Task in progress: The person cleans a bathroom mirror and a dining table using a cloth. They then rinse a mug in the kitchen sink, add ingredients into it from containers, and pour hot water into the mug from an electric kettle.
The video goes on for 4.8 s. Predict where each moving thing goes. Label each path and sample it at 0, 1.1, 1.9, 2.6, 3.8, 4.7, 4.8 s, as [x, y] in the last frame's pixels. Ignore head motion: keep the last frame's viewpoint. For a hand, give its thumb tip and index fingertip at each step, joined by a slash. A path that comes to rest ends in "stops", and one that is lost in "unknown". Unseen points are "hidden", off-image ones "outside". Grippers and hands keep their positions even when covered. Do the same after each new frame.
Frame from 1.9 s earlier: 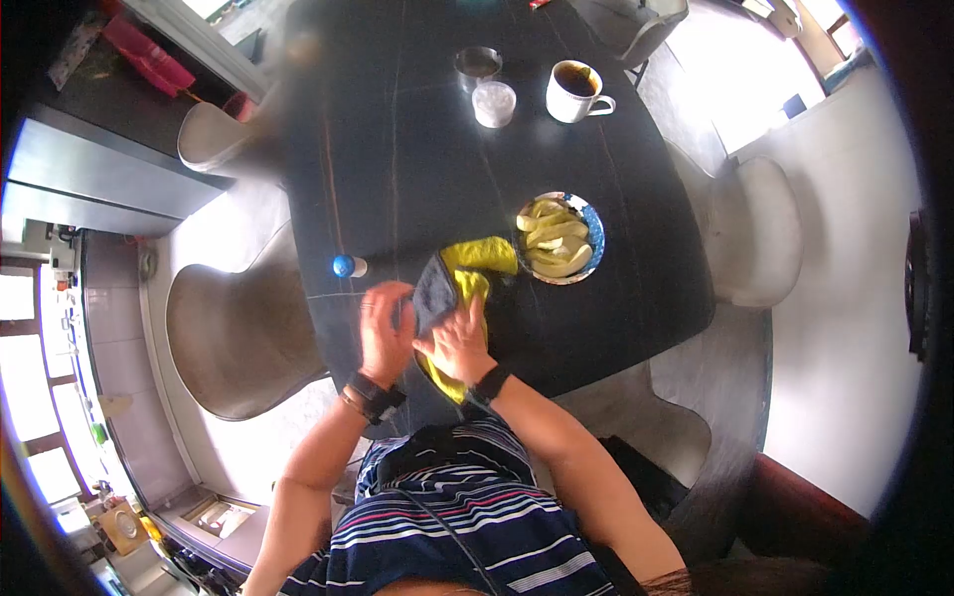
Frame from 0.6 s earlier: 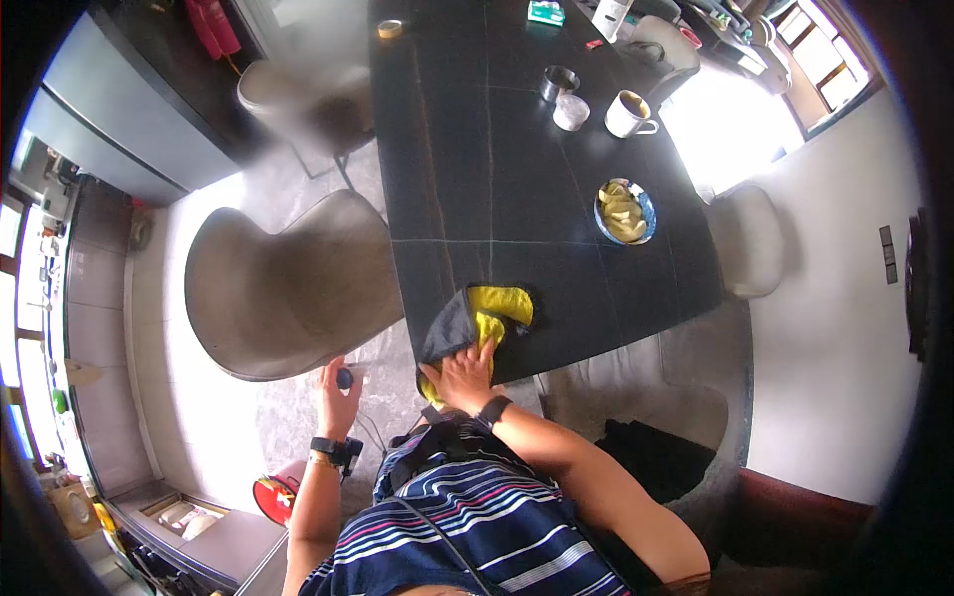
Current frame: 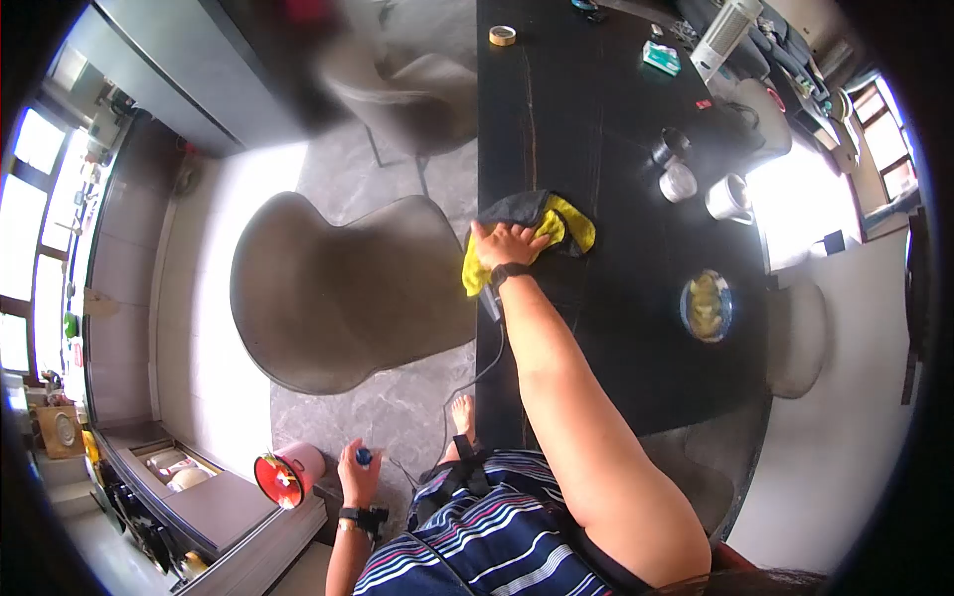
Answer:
yellow and grey cloth: [528, 232] [628, 260] [552, 380] [734, 377] [510, 389] [505, 382] [486, 406]
small bottle with blue cap: [364, 457] [356, 461] [512, 378] [613, 324] [603, 327] stops
left hand: [377, 453]/[361, 439] [371, 460]/[355, 445] [513, 384]/[517, 359] [615, 332]/[618, 296] [307, 520]/[300, 515] [235, 369]/[236, 361] [226, 353]/[228, 345]
right hand: [476, 219]/[504, 219] [599, 244]/[616, 249] [516, 421]/[537, 390] [726, 356]/[734, 362] [473, 392]/[488, 383] [516, 362]/[524, 369] [505, 390]/[510, 392]

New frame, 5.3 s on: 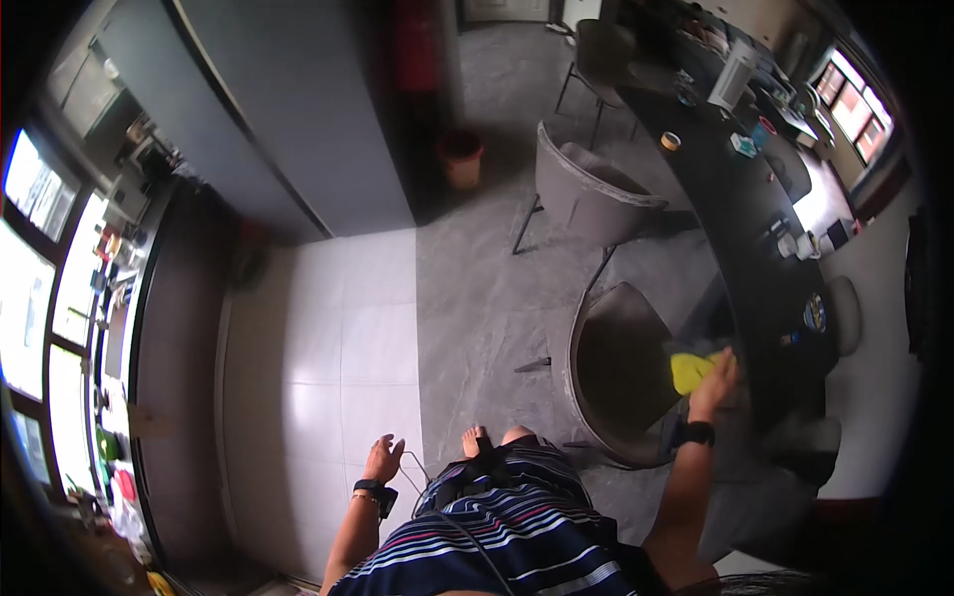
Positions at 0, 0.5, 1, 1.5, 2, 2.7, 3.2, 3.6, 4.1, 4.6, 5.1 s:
yellow and grey cloth: [695, 365] [593, 269] [583, 244] [610, 229] [554, 240] [562, 264] [636, 221] [713, 210] [727, 226] [735, 258] [678, 148]
grey dining chair: [596, 194] [596, 194] [596, 194] [599, 175] [588, 194] [607, 204] [616, 196] stops
roll of yellow tape: [671, 142] [671, 142] [671, 142] [671, 142] [671, 142] [671, 142] [671, 142] [671, 142] [671, 142] [671, 137] [630, 82]
left hand: [404, 440]/[392, 433] [397, 340]/[386, 335] [485, 204]/[480, 200] [543, 134]/[531, 131] [549, 146]/[549, 142] [566, 136]/[566, 147] [528, 98]/[528, 103] [599, 95]/[606, 96] [660, 137]/[684, 130] [666, 139]/[682, 141] [627, 87]/[640, 83]
right hand: [728, 345]/[727, 346] [634, 241]/[622, 246] [626, 223]/[609, 230] [636, 201]/[643, 222] [585, 231]/[588, 246] [604, 255]/[596, 273] [652, 219]/[658, 229] [730, 207]/[736, 218] [731, 222]/[748, 237] [729, 245]/[742, 258] [664, 137]/[682, 146]

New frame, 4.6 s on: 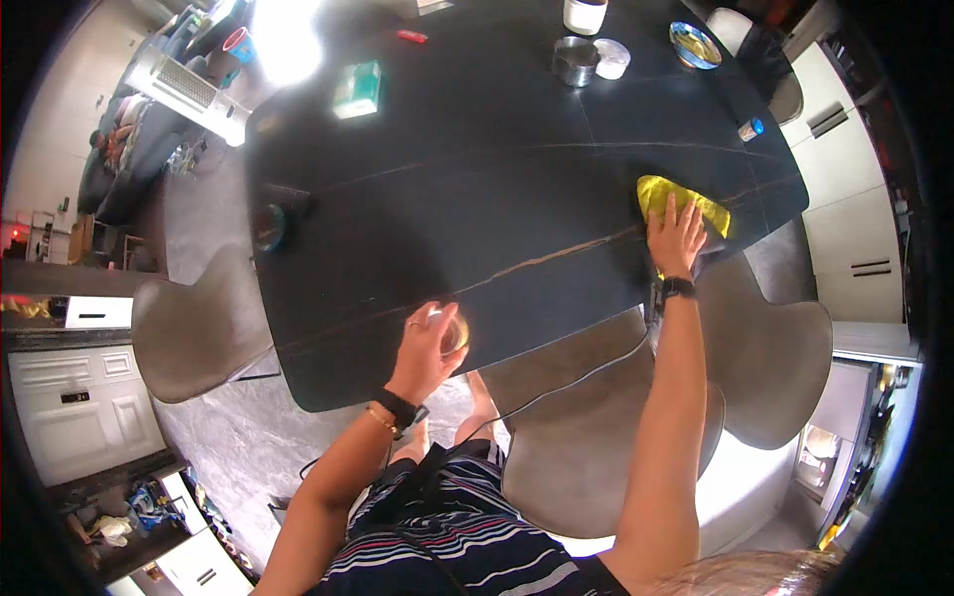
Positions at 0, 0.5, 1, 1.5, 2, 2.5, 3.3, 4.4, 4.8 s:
yellow and grey cloth: [681, 216] [461, 308] [307, 350] [450, 257] [701, 223] [515, 141] [670, 122] [585, 265] [546, 311]
roll of yellow tape: [450, 334] [303, 407] [261, 426] [244, 405] [249, 409] [258, 393] [259, 370] [556, 193] [610, 197]
left hand: [459, 347]/[453, 306] [320, 415]/[294, 384] [275, 432]/[249, 406] [259, 408]/[231, 385] [265, 410]/[236, 387] [276, 392]/[247, 369] [277, 374]/[248, 343] [561, 211]/[573, 166] [613, 225]/[615, 168]
right hand: [649, 212]/[669, 191] [429, 333]/[443, 290] [298, 383]/[285, 348] [429, 292]/[432, 247] [674, 207]/[701, 197] [491, 166]/[495, 130] [647, 115]/[667, 102] [543, 294]/[566, 250] [480, 310]/[489, 280]

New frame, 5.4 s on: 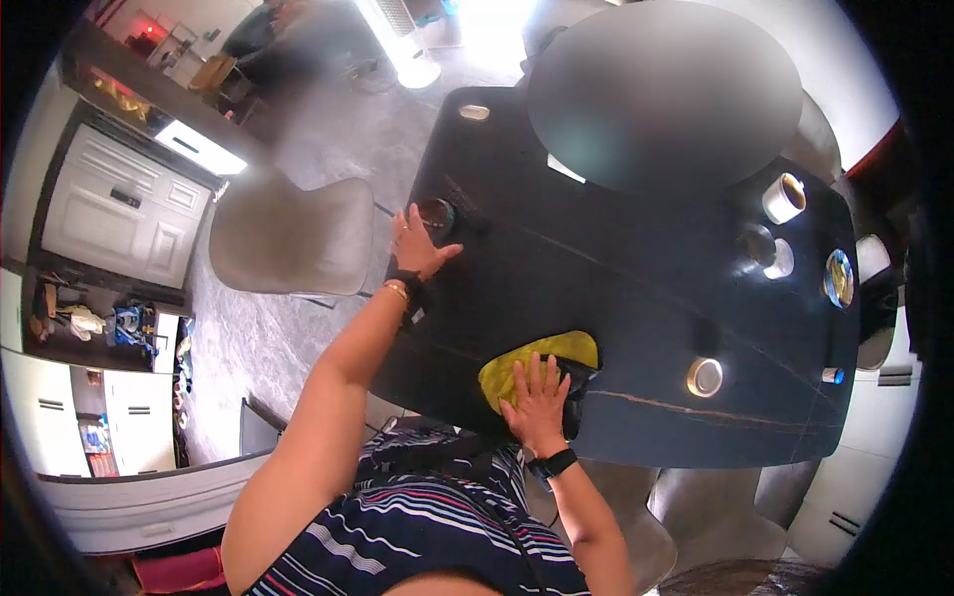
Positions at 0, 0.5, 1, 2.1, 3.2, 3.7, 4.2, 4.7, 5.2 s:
yellow and grey cloth: [540, 375] [498, 354] [500, 334] [483, 333] [364, 332] [412, 201] [420, 164] [415, 316] [463, 201]
round blue ashtray: [434, 219] [443, 227] [628, 324] [643, 324] stops
black remote control: [465, 201] [465, 201] [465, 201] [600, 264] [607, 283] stops
left hand: [460, 243]/[413, 199] [455, 245]/[430, 198] [615, 340]/[639, 287] [591, 283]/[583, 247] [282, 367]/[285, 365] [299, 347]/[300, 343] [303, 305]/[303, 302] [360, 243]/[366, 236] [390, 149]/[396, 141]
right hand: [506, 400]/[522, 361] [473, 387]/[483, 347] [460, 378]/[468, 346] [456, 381]/[462, 343] [375, 329]/[405, 308] [412, 197]/[446, 183] [420, 176]/[449, 156] [412, 325]/[445, 317] [463, 218]/[498, 219]

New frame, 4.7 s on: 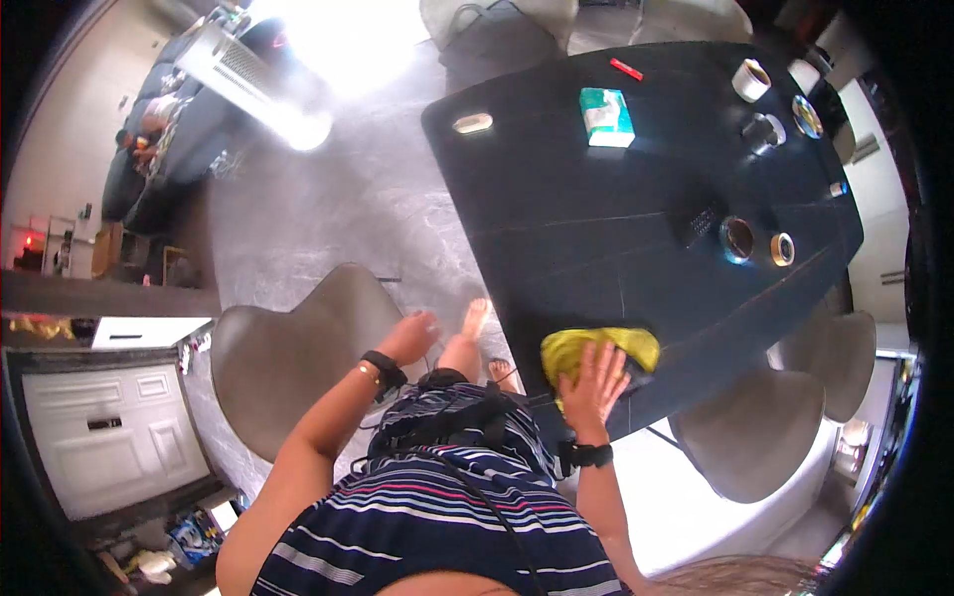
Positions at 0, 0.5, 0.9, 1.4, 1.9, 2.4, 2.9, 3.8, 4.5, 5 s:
yellow and grey cloth: [599, 362] [568, 222] [510, 172] [649, 357] [611, 179] [607, 201] [607, 201] [609, 197] [703, 271] [719, 247]
black remote control: [698, 228] [698, 228] [698, 228] [698, 228] [698, 228] [701, 220] [687, 335] [584, 97] [559, 81] [608, 111]
small white oval remote: [473, 122] [473, 122] [473, 122] [469, 120] [555, 123] [604, 197] [634, 285] [629, 299] stops
left hand: [436, 331]/[434, 319] [393, 210]/[391, 198] [458, 130]/[461, 101] [466, 128]/[474, 108] [549, 133]/[559, 115] [600, 205]/[604, 194] [622, 287]/[646, 276] [584, 116]/[582, 108] [571, 103]/[565, 96] [590, 115]/[606, 93]
right hand: [564, 372]/[593, 342] [542, 239]/[583, 221] [494, 204]/[531, 187] [653, 337]/[673, 367] [557, 194]/[595, 180] [683, 215]/[715, 226] [668, 334]/[692, 348] [587, 194]/[630, 201] [690, 240]/[719, 288] [708, 217]/[738, 256]

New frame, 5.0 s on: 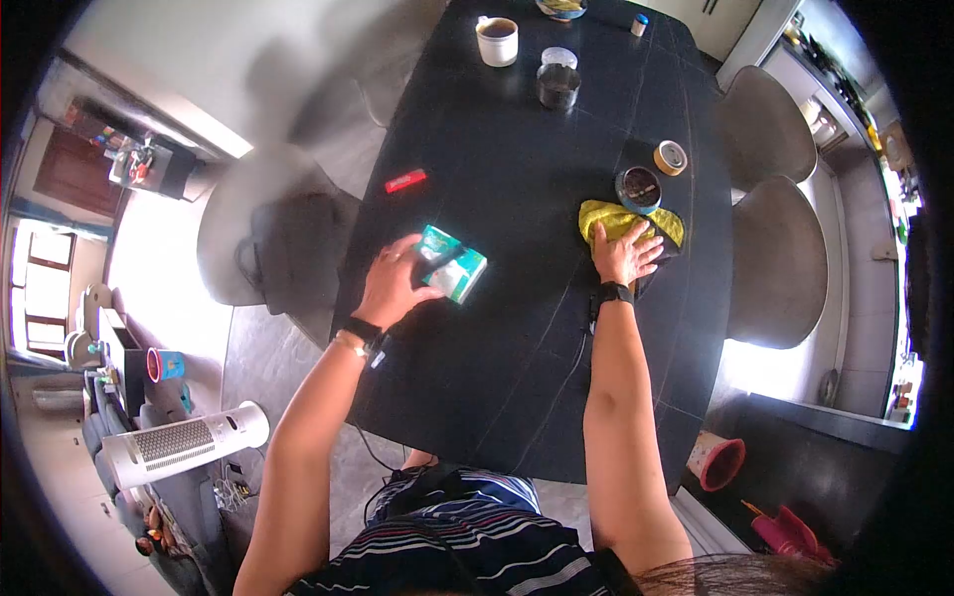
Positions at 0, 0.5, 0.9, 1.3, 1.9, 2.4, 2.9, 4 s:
yellow and grey cloth: [630, 238] [536, 265] [479, 302] [398, 375] [377, 392] [268, 386] [220, 334] [395, 158]
black remote control: [441, 261] [469, 270] [407, 241] [563, 297] [264, 379] [234, 422] [252, 409] [285, 417]
teal tissue pack: [450, 264] [450, 262] [420, 247] [528, 288] stops
red lighter: [404, 180] [404, 180] [404, 180] [404, 180] [404, 180] [404, 180] [404, 180] [421, 136]
left hand: [436, 290]/[424, 253] [439, 286]/[451, 253] [421, 279]/[396, 233] [537, 315]/[530, 276] [289, 390]/[288, 391] [251, 428]/[252, 430] [264, 417]/[267, 418] [297, 423]/[300, 428]
right hand: [597, 223]/[648, 220] [511, 270]/[533, 238] [463, 320]/[473, 286] [413, 385]/[407, 366] [372, 414]/[364, 377] [281, 375]/[284, 361] [231, 339]/[230, 308] [374, 171]/[391, 149]

